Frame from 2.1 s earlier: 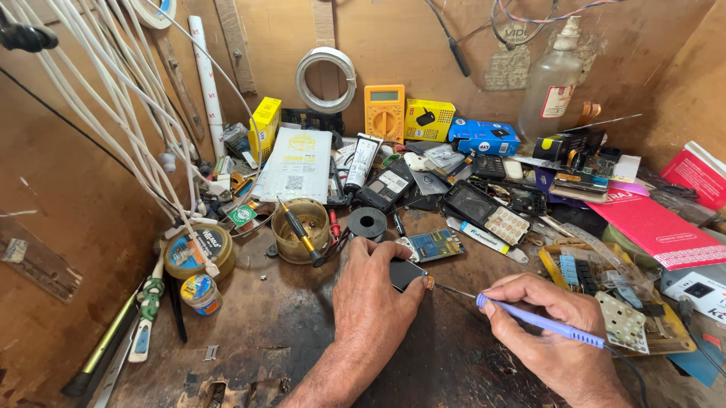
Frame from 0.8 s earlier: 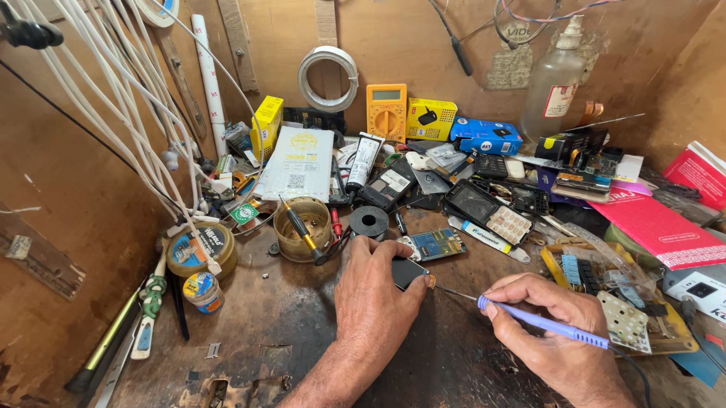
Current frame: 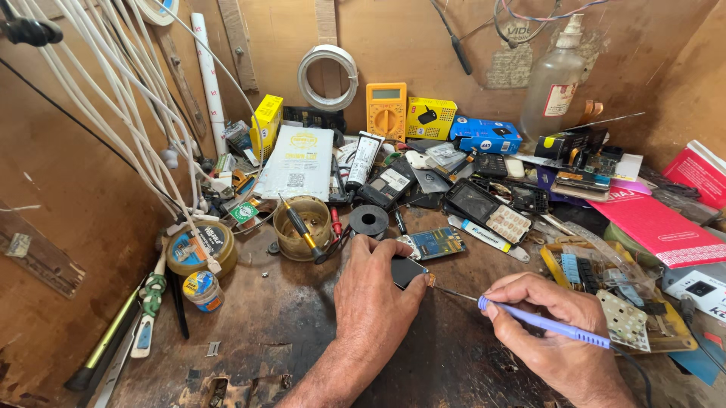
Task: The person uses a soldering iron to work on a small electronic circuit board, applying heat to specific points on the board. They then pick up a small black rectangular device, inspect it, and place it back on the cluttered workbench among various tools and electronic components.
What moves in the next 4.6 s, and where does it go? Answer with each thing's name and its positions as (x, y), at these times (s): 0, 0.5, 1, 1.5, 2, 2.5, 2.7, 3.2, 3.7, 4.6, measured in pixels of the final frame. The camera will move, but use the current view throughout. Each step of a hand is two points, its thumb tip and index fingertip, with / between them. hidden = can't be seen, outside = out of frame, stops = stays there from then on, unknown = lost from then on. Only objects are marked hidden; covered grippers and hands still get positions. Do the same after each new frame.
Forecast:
purple soldering iron: (532, 320) (550, 307) (550, 299) (552, 300) (544, 301) (536, 308) (533, 309) stops
small black LCD screen: (406, 272) (419, 264) (409, 266) (412, 266) (416, 256) hidden hidden hidden hidden hidden
left hand: (425, 280)/(403, 250) (424, 275)/(424, 257) (430, 274)/(416, 269) (424, 281)/(414, 251) (425, 264)/(417, 252) (420, 255)/(412, 244) (423, 256)/(412, 241) (428, 267)/(411, 241) (430, 272)/(410, 244) (425, 265)/(410, 245)
right hand: (491, 312)/(495, 304) (508, 291)/(512, 277) (511, 281)/(514, 271) (512, 281)/(516, 270) (506, 289)/(508, 275) (497, 300)/(499, 289) (494, 301)/(496, 289) stops

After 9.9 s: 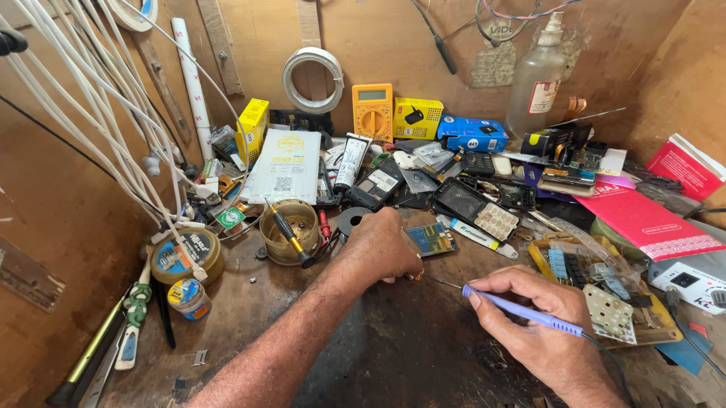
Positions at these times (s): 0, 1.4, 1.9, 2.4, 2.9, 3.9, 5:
purple soldering iron: (513, 308) (561, 287) outside outside outside hidden hidden
small black LCD screen: hidden (416, 239) (495, 269) (514, 265) (514, 258) (464, 225) (415, 216)
left hand: (414, 269)/(395, 237) (436, 254)/(417, 240) (523, 266)/(509, 253) (535, 258)/(528, 245) (519, 236)/(506, 231) (455, 203)/(458, 201) (408, 184)/(458, 165)
right hand: (477, 301)/(478, 291) (530, 268)/(537, 258) outside outside outside (483, 194)/(475, 204) (485, 204)/(492, 202)

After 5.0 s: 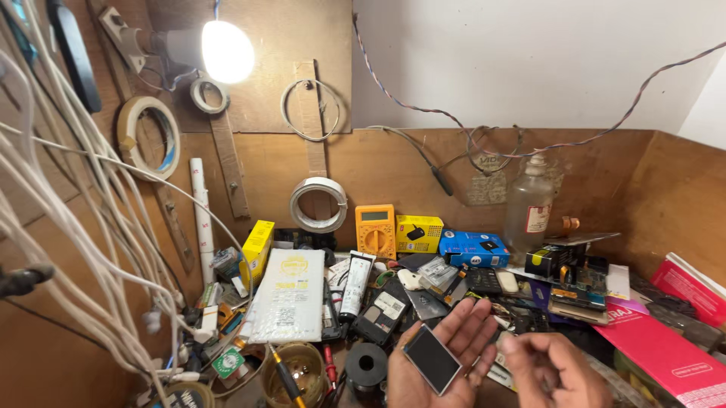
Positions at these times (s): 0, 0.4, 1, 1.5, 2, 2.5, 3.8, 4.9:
small black LCD screen: (432, 359) (443, 357) (455, 381) (488, 390) (517, 363) (523, 366) (523, 370) (508, 376)
blue phone circuit board: (438, 401) (438, 401) (438, 401) (443, 401) (447, 402) (444, 398) outside outside
black phone housing with keypad: (485, 335) (485, 335) (485, 335) (485, 335) (485, 335) (485, 335) (485, 335) (437, 291)
left hand: (422, 320)/(472, 302) (415, 316)/(468, 302) (431, 379)/(432, 356) (443, 394)/(439, 377) outside/(434, 364) outside/(423, 357) outside/(425, 363) (408, 284)/(401, 281)
right hand: (505, 343)/(511, 339) (458, 376)/(468, 360) (455, 353)/(450, 341) (499, 378)/(492, 363) (524, 349)/(522, 338) (519, 360)/(532, 339) (538, 374)/(546, 362) (502, 391)/(528, 360)

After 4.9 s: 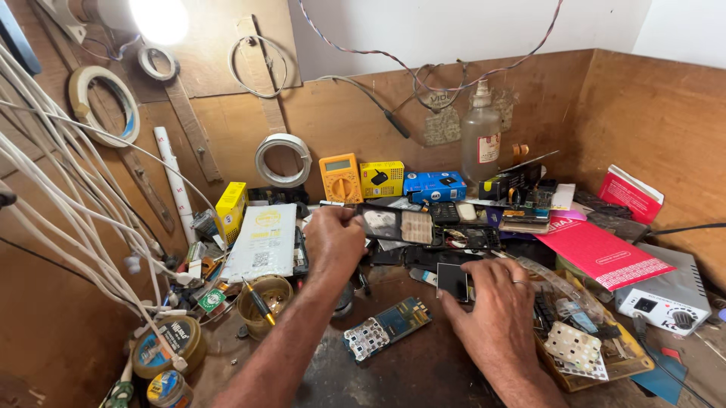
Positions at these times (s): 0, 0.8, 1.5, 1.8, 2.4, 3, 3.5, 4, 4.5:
purple soldering iron: hidden hidden hidden hidden outside outside outside outside (456, 335)
blue phone circuit board: (387, 329) (387, 329) (380, 334) (370, 331) (372, 335) (371, 337) (371, 337) (375, 335) (363, 319)
black phone housing with keypad: (394, 224) (436, 278) (438, 285) (434, 289) (435, 283) (441, 286) stops
left hand: (361, 218)/(356, 217) (393, 316)/(376, 272) (381, 358)/(352, 289) (369, 355)/(345, 292) (373, 357)/(344, 292) (372, 356)/(344, 295) (369, 357)/(348, 298) (368, 358)/(349, 297) (358, 345)/(337, 290)
right hand: (447, 295)/(467, 265) (430, 297)/(456, 263) (428, 303)/(454, 274) (425, 307)/(450, 275) (423, 302)/(457, 273) (641, 307)/(646, 295) outside outside (447, 328)/(444, 316)

